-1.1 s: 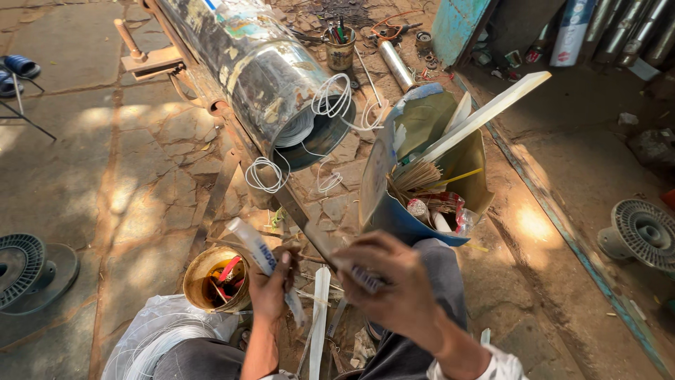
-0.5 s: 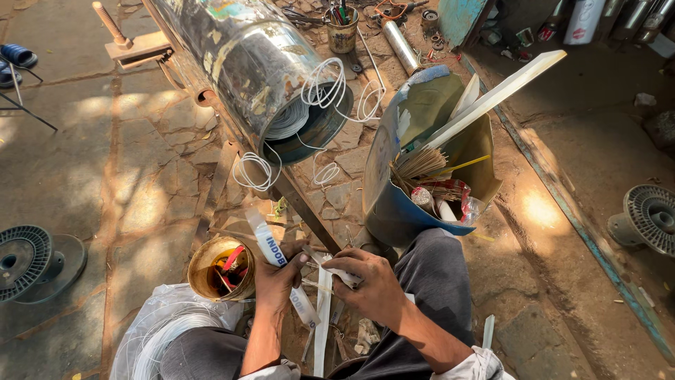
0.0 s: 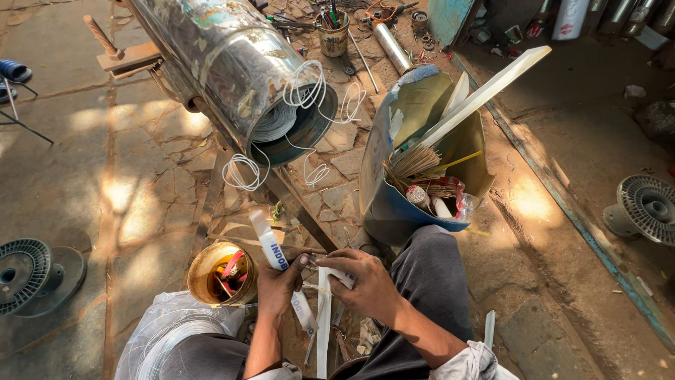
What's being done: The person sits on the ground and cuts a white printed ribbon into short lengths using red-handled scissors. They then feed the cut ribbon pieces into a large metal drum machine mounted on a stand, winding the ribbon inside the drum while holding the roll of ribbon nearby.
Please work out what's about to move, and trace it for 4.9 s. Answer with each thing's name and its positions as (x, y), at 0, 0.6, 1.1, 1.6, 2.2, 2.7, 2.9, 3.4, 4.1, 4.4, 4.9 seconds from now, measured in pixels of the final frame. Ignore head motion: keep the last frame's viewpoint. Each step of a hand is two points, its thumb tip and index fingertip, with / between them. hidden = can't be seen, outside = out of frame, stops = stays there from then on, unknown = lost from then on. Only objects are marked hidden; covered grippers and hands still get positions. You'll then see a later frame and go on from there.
long white ribbon strip with blue print: (278, 256) (283, 263) (264, 260) (262, 259) (262, 257) stops
short white ribbon piece with blue print: (337, 275) (327, 273) (339, 257) (357, 233) (350, 227) (322, 177) (309, 153) (299, 141) (284, 123) (281, 123) hidden
left hand: (307, 258)/(309, 252) (310, 264)/(309, 261) (282, 251)/(288, 250) stops
right hand: (330, 282)/(319, 263) (328, 287)/(314, 276) (338, 257)/(309, 193) (282, 179)/(294, 154) (277, 174)/(290, 149) (295, 189)/(294, 142) (292, 172)/(304, 148) (278, 142)/(299, 140) (276, 141)/(301, 153) (285, 148)/(301, 152) (274, 153)/(297, 145)

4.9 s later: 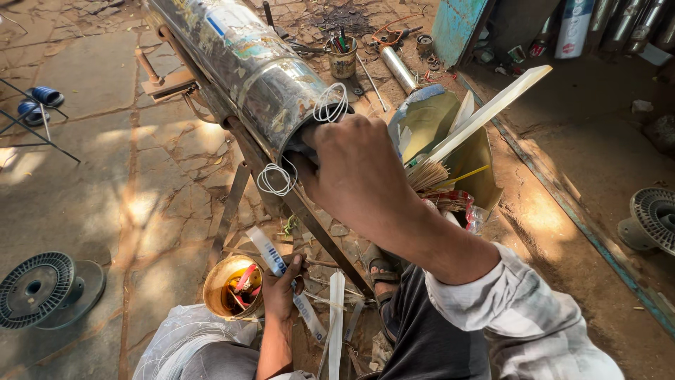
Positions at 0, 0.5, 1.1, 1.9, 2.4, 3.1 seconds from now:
right hand: (298, 164)/(317, 157) (303, 155)/(323, 161) (297, 167)/(313, 178) (308, 153)/(321, 167) (319, 148)/(319, 150) (301, 146)/(323, 157)

